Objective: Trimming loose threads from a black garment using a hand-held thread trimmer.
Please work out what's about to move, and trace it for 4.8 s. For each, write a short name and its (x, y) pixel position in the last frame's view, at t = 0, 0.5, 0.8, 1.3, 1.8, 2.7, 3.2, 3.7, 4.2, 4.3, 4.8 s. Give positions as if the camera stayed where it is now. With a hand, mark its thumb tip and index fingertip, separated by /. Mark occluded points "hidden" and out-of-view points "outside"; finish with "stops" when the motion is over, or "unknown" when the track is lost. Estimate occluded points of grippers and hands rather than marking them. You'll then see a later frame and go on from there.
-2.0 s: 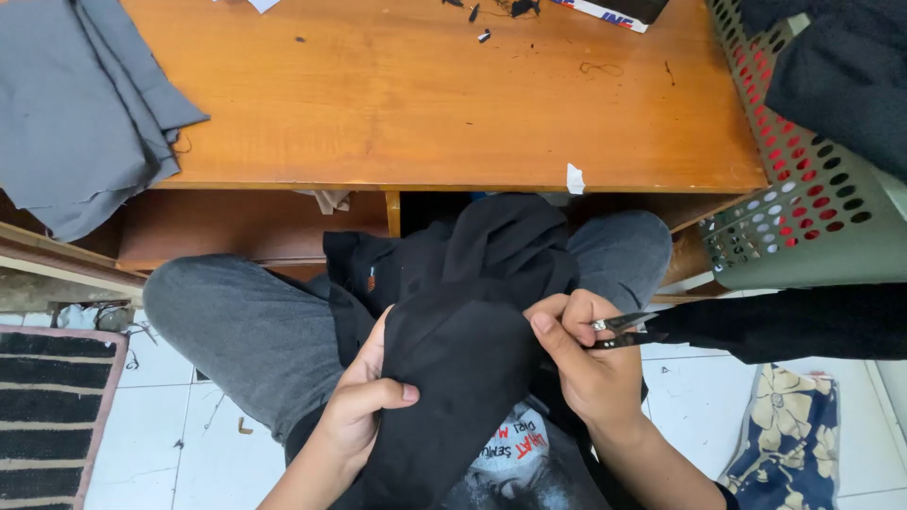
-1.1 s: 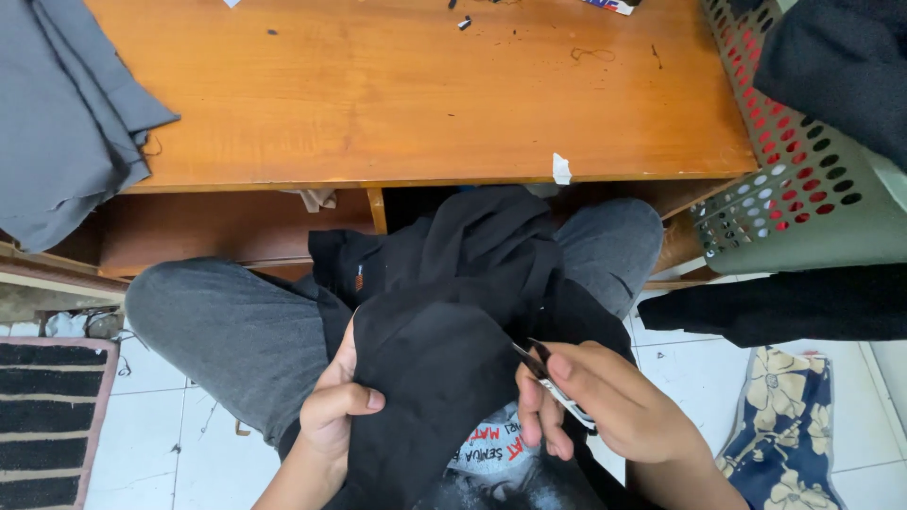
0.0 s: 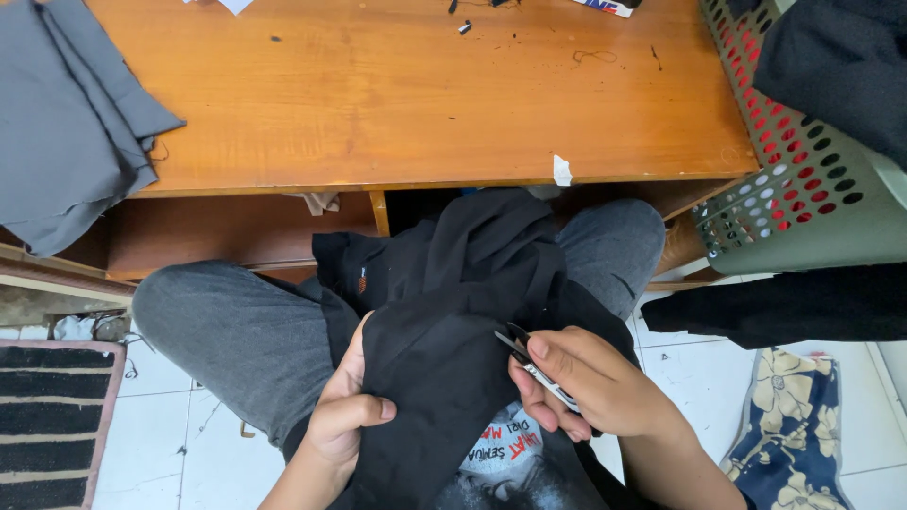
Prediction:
black garment: (451, 315) (448, 315) (448, 315) (482, 334) (447, 311) stops
metal thread trimmer: (536, 367) (559, 359) (580, 345) (553, 358) (539, 374) (489, 394) (491, 386) (489, 383) (545, 358) (537, 367) (547, 353)
left hand: (389, 414)/(400, 325) (388, 413)/(400, 317) (385, 407)/(398, 311) (472, 406)/(493, 309) (459, 391)/(473, 375) (445, 383)/(463, 376) (448, 384)/(465, 373) (449, 380)/(467, 373) (445, 370)/(463, 366) (441, 362)/(456, 360) (420, 339)/(422, 327)
right hand: (528, 338)/(530, 399) (566, 327)/(547, 384) (547, 363)/(537, 316) (513, 366)/(531, 387) (493, 379)/(490, 380) (489, 407)/(486, 369) (492, 397)/(492, 365) (493, 388)/(490, 365) (516, 377)/(532, 359) (480, 389)/(528, 372) (493, 367)/(536, 372)

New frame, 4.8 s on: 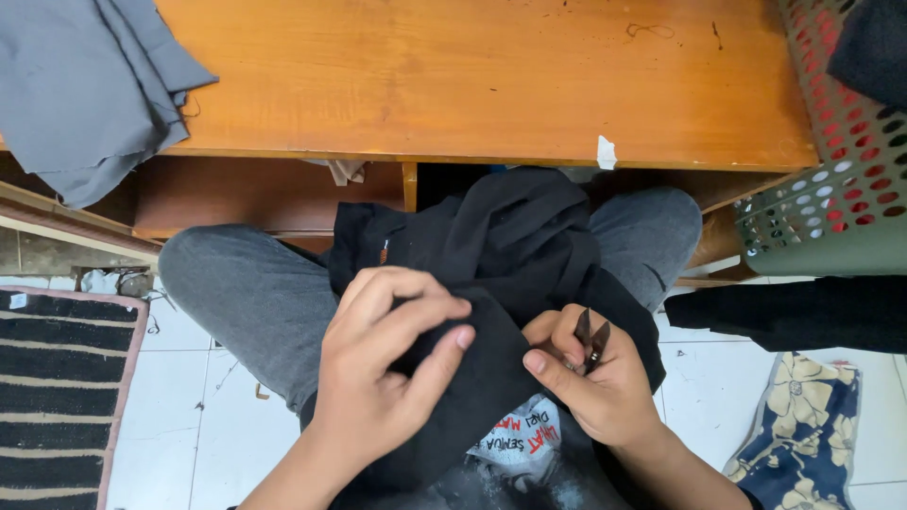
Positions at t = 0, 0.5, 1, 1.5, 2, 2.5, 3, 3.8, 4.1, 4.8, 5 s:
metal thread trimmer: (588, 347) (595, 349) (597, 346) (599, 355) (541, 380) (539, 371) (538, 367) (569, 372) (534, 389) (523, 366) (515, 364)
left hand: (464, 324)/(466, 313) (489, 375)/(491, 378) (456, 360)/(464, 381) (516, 391)/(500, 359) (496, 372)/(487, 353) (494, 369)/(485, 350) (497, 371)/(488, 351) (491, 365)/(480, 346) (492, 367)/(484, 348) (485, 368)/(482, 348) (484, 369)/(482, 346)
right hand: (530, 357)/(575, 365) (535, 360)/(580, 369) (535, 357)/(582, 365) (535, 368)/(581, 373) (523, 383)/(535, 384) (523, 375)/(533, 377) (521, 371)/(530, 373) (528, 386)/(537, 346) (504, 360)/(499, 361) (520, 385)/(530, 354) (513, 382)/(521, 353)

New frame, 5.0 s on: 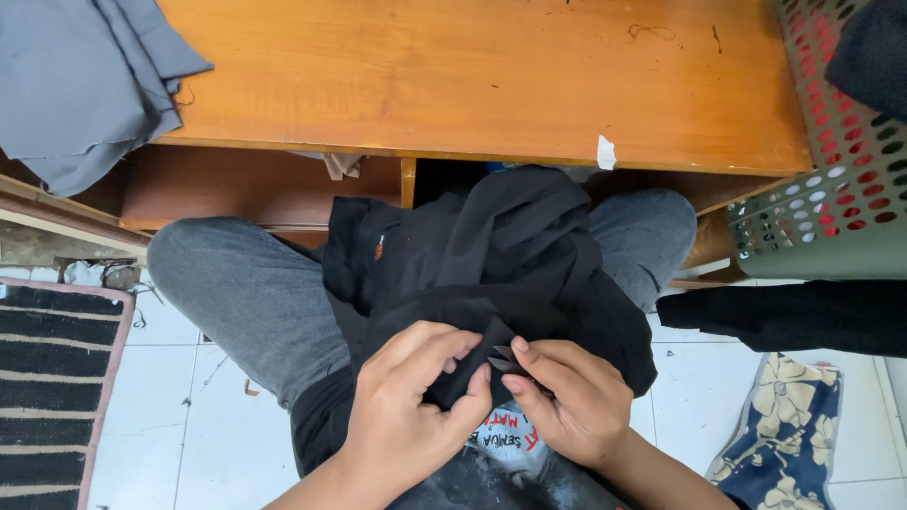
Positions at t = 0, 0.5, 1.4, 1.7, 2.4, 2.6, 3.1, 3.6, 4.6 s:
metal thread trimmer: (513, 361) (503, 359) (505, 361) (506, 362) (588, 325) (579, 359) (624, 346) (598, 355) (588, 359)
left hand: (483, 366)/(481, 343) (487, 366)/(482, 344) (489, 367)/(481, 346) (488, 366)/(481, 344) (465, 337)/(472, 342) (460, 335)/(472, 343) (456, 330)/(466, 344) (466, 343)/(462, 357) (429, 335)/(434, 366)
right hand: (511, 379)/(519, 350) (504, 372)/(511, 351) (505, 377)/(516, 354) (506, 378)/(517, 355) (558, 323)/(560, 344) (513, 343)/(569, 369) (555, 321)/(596, 360) (525, 344)/(584, 370) (521, 354)/(575, 372)

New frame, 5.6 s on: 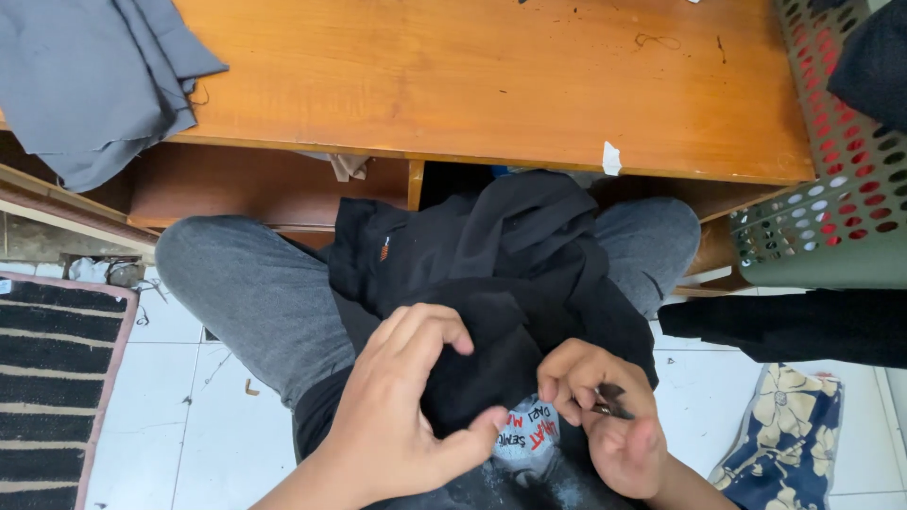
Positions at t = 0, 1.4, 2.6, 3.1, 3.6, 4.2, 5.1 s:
black garment: (478, 300) (461, 303) stops
metal thread trimmer: (607, 401) (510, 389) (507, 386) (509, 395) (529, 367) (502, 357) (561, 362)
left hand: (500, 411)/(467, 359) (479, 380)/(476, 360) (482, 376)/(477, 365) (482, 375)/(485, 366) (471, 352)/(436, 383) (472, 345)/(476, 371) (488, 388)/(481, 375)
right hand: (649, 413)/(585, 412) (504, 393)/(483, 388) (500, 384)/(486, 406) (509, 387)/(488, 396) (548, 371)/(516, 338) (495, 369)/(514, 350) (552, 369)/(557, 336)

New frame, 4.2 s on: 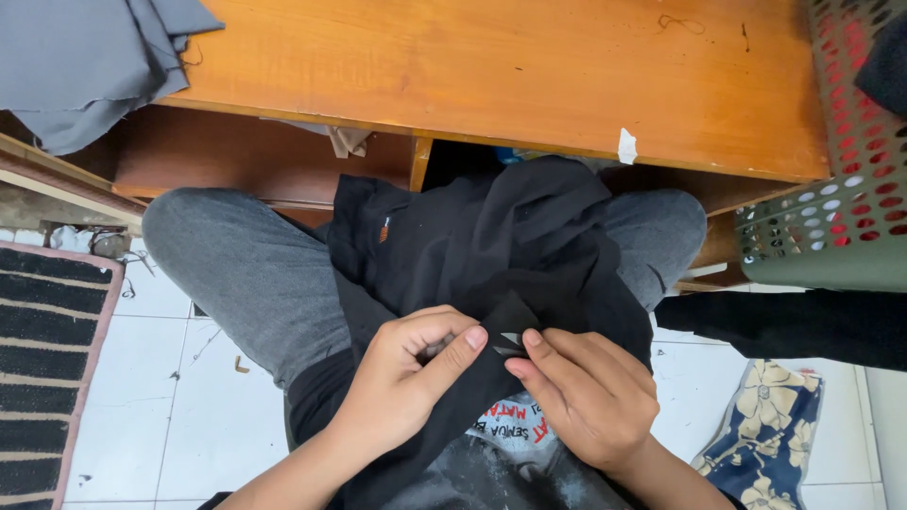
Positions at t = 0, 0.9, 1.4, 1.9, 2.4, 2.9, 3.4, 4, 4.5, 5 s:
metal thread trimmer: (516, 346) (576, 354) (510, 365) (509, 368) (564, 347) (536, 407) (534, 403) (533, 402) (529, 398) (551, 390)
left hand: (484, 332)/(487, 359) (500, 377)/(493, 364) (484, 363)/(493, 358) (485, 362)/(492, 361) (495, 361)/(491, 360) (502, 354)/(500, 348) stops
right hand: (507, 358)/(528, 339) (567, 361)/(572, 326) (505, 384)/(525, 359) (512, 380)/(525, 358) (509, 357)/(541, 311) (522, 385)/(517, 379) (518, 377)/(517, 374) (517, 379)/(515, 376) (518, 373)/(514, 372) (558, 365)/(548, 360)

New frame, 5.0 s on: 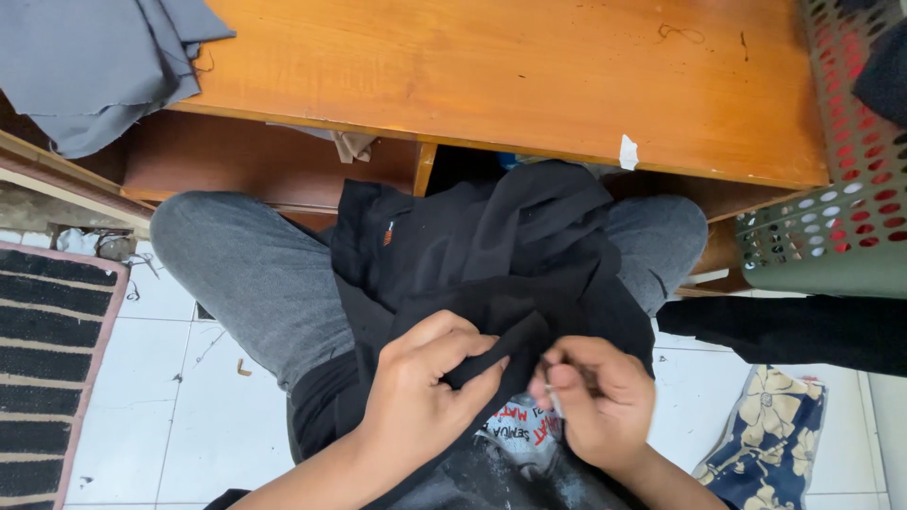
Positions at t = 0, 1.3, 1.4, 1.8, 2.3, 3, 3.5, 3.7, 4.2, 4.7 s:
black garment: (476, 292) (474, 292) (473, 293) (473, 292) (477, 290) (466, 311) (474, 321) (479, 324) (468, 323) (459, 324)
metal thread trimmer: (551, 392) (508, 352) (507, 351) (500, 360) (583, 354) (590, 330) (614, 290) (623, 304) stops
left hand: (503, 356)/(499, 347) (484, 350)/(481, 351) (486, 349)/(479, 349) (483, 353)/(480, 354) (515, 401)/(498, 351) (385, 271)/(392, 287) (413, 334)/(455, 318) (420, 326)/(465, 335) (418, 341)/(440, 343) (412, 311)/(412, 363)
right hand: (558, 367)/(549, 363) (507, 366)/(518, 351) (507, 365)/(515, 347) (504, 371)/(513, 360) (521, 353)/(580, 378) (549, 327)/(540, 314) (564, 269)/(560, 286) (573, 282)/(578, 299) (567, 290)/(572, 295) (579, 276)/(571, 273)

